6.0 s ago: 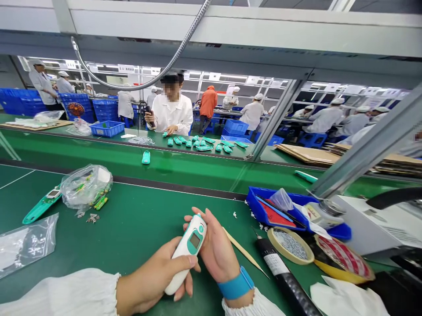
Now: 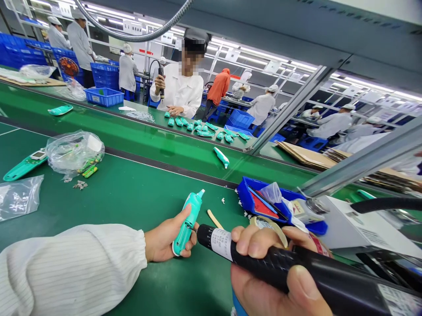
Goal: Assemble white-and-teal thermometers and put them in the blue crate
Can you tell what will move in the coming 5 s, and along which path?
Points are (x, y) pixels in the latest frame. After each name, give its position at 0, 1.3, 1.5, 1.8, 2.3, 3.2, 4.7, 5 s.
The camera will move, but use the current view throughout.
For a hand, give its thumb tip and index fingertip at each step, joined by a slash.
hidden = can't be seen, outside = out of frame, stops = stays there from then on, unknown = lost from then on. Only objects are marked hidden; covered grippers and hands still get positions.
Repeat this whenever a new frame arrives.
white-and-teal thermometer: (187, 222) (188, 222) (188, 223) (188, 224) (187, 224) (169, 206) (173, 217) (175, 219)
black electric screwdriver: (307, 272) (287, 261) (287, 261) (289, 263) (290, 263) (269, 244) (300, 272) (302, 273)
left hand: (188, 201)/(197, 228) (190, 201)/(196, 228) (190, 202)/(195, 229) (190, 203)/(194, 230) (189, 202)/(196, 230) (185, 218)/(179, 213) (191, 229)/(185, 224) (192, 231)/(185, 229)
right hand: (307, 267)/(287, 236) (280, 252)/(269, 236) (275, 253)/(263, 240) (266, 248)/(262, 235) (260, 243)/(254, 233) (241, 228)/(246, 221) (297, 259)/(282, 241) (291, 261)/(278, 239)

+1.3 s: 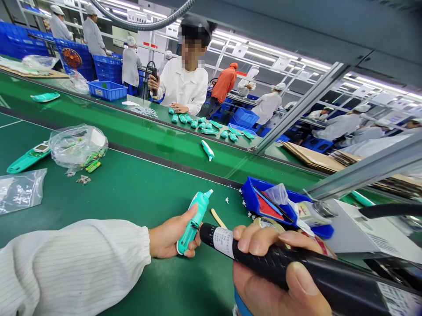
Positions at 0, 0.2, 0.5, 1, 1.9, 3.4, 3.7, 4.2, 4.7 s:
white-and-teal thermometer: (193, 221) (193, 223) (193, 223) (192, 224) (174, 205) (178, 216) (179, 218) (174, 210) (173, 210)
black electric screwdriver: (310, 272) (311, 273) (312, 275) (313, 275) (284, 250) (322, 284) (325, 286) (315, 293) (298, 290)
left hand: (195, 200)/(201, 228) (196, 201)/(200, 229) (196, 202)/(199, 229) (195, 201)/(201, 230) (190, 217)/(183, 212) (196, 229)/(189, 224) (197, 231)/(190, 228) (191, 213)/(185, 215) (188, 213)/(184, 214)
right hand: (301, 263)/(288, 244) (296, 264)/(281, 247) (284, 257)/(279, 242) (277, 250)/(270, 239) (253, 232)/(258, 224) (320, 270)/(300, 249) (313, 272)/(296, 247) (308, 285)/(286, 252) (269, 278)/(257, 257)

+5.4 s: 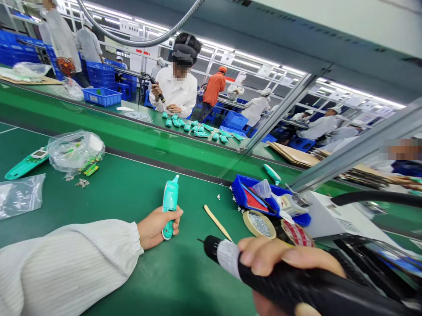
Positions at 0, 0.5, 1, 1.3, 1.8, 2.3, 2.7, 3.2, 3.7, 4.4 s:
white-and-teal thermometer: (170, 206) (166, 209) (131, 178) (145, 192) (136, 174) (130, 178) (143, 174) (145, 176) (141, 176) (144, 177)
green battery: (90, 169) (90, 169) (90, 169) hidden hidden hidden (143, 185) (144, 184) (140, 188) hidden
green battery: (93, 171) (93, 171) (93, 171) (93, 171) (93, 171) (93, 171) (118, 180) (155, 193) (146, 182) (140, 193)
left hand: (187, 210)/(180, 213) (180, 216)/(173, 216) (124, 185)/(126, 178) (121, 202)/(130, 185) (129, 182)/(130, 181) (130, 185)/(129, 179) (135, 162)/(149, 171) (139, 164)/(152, 175) (144, 166)/(149, 178) (149, 171)/(151, 183)

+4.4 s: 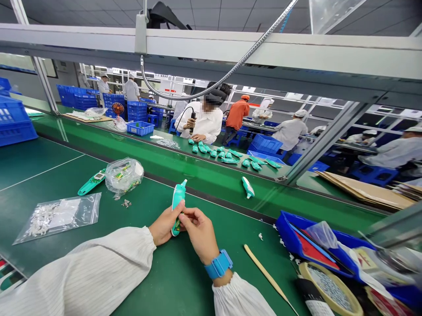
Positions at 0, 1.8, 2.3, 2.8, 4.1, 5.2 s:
white-and-teal thermometer: (178, 206) outside outside (50, 250) (224, 207) (206, 206)
green battery: hidden hidden hidden hidden (198, 222) (201, 232)
green battery: (177, 224) hidden hidden hidden hidden (142, 192)
left hand: (186, 201)/(187, 213) outside outside (63, 256)/(69, 233) (195, 232)/(190, 216) (202, 233)/(198, 230)

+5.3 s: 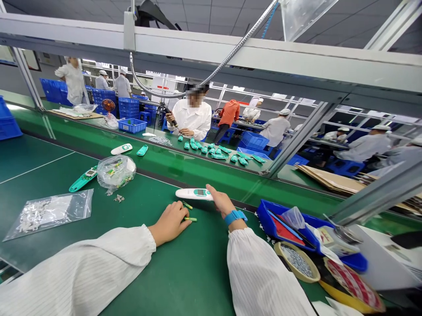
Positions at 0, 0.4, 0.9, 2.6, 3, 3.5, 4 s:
white-and-teal thermometer: (198, 198) (206, 200) (204, 218) (167, 179) (200, 243) stops
black electric screwdriver: hidden hidden hidden (320, 273) (321, 264) (285, 248) (280, 248)
green battery: (191, 219) (188, 209) hidden (131, 184) stops
left hand: (191, 221)/(188, 218) (189, 210)/(190, 206) (154, 178)/(152, 175) (167, 192)/(164, 186) (198, 220)/(212, 242) stops

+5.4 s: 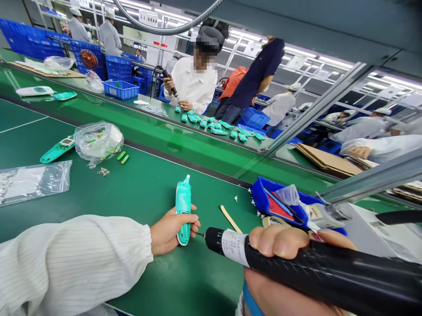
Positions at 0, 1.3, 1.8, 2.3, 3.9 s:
white-and-teal thermometer: (183, 211) (186, 214) (199, 228) (324, 221) (183, 190)
black electric screwdriver: hidden (341, 310) hidden hidden (287, 271)
left hand: (197, 217)/(194, 208) (203, 223)/(199, 213) (222, 245)/(214, 229) (319, 245)/(319, 234) (186, 214)/(181, 206)

